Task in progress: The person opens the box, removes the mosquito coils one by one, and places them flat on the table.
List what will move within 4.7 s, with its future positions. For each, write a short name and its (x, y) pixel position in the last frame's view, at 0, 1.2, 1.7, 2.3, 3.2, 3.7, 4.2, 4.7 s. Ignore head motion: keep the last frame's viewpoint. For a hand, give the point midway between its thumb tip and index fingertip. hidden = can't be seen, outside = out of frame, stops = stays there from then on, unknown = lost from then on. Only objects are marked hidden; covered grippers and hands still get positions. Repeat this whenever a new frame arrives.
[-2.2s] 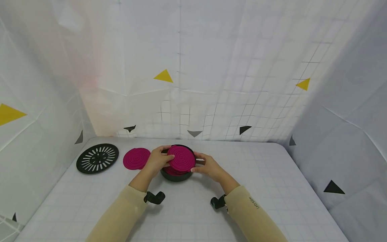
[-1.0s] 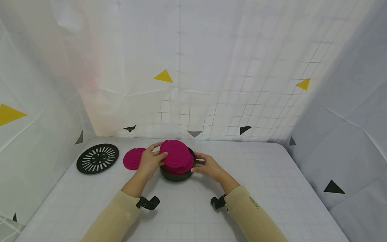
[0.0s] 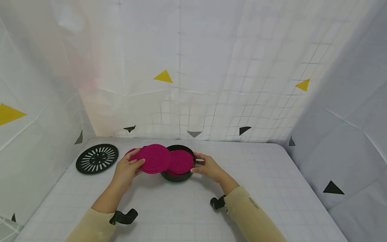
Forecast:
magenta spiral mosquito coil: (155, 159) (128, 176) (125, 185) stops
left hand: (147, 154) (120, 171) (121, 178) (119, 181) (116, 181) (114, 181) (115, 179) (121, 176)

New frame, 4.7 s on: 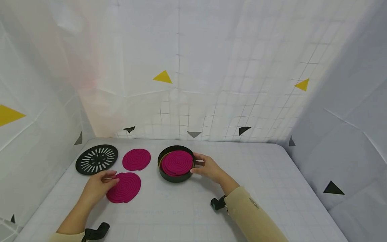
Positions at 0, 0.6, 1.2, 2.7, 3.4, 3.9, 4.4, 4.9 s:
left hand: (121, 177) (130, 172) (144, 168) (166, 159) stops

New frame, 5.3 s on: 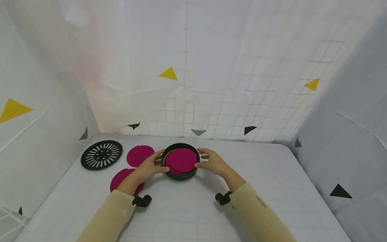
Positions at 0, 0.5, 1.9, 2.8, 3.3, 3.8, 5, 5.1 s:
right hand: (200, 157) (194, 152) (187, 152) (189, 149) (190, 148) (191, 150) (195, 147) (196, 146)

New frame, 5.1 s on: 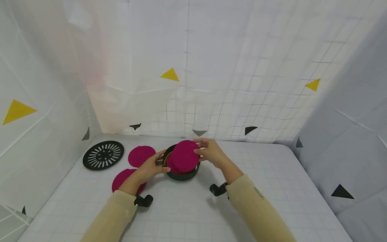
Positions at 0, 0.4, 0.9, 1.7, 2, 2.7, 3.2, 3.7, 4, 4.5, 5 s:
magenta spiral mosquito coil: (186, 155) (191, 154) (202, 153) (215, 150) (216, 150) (215, 151) stops
right hand: (197, 147) (204, 145) (215, 146) (229, 145) (230, 146) (227, 147) (227, 148) (228, 150) (229, 151) stops

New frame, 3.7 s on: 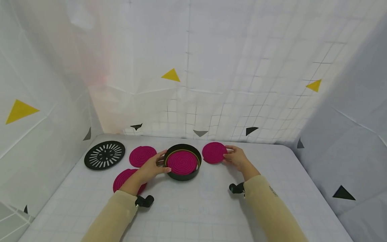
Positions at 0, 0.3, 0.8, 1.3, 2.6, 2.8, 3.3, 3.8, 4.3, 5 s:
right hand: (228, 151) (229, 152) (230, 153) (230, 154) (233, 154) (232, 155) (227, 156) (220, 156) (211, 156) (202, 154)

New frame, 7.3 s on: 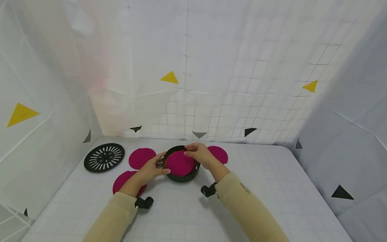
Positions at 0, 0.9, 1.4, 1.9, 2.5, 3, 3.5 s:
magenta spiral mosquito coil: (181, 163) (181, 163) (181, 162) (188, 158) (200, 157) (211, 157) (223, 155)
right hand: (189, 151) (190, 154) (192, 154) (200, 150) (213, 150) (225, 151) (237, 151)

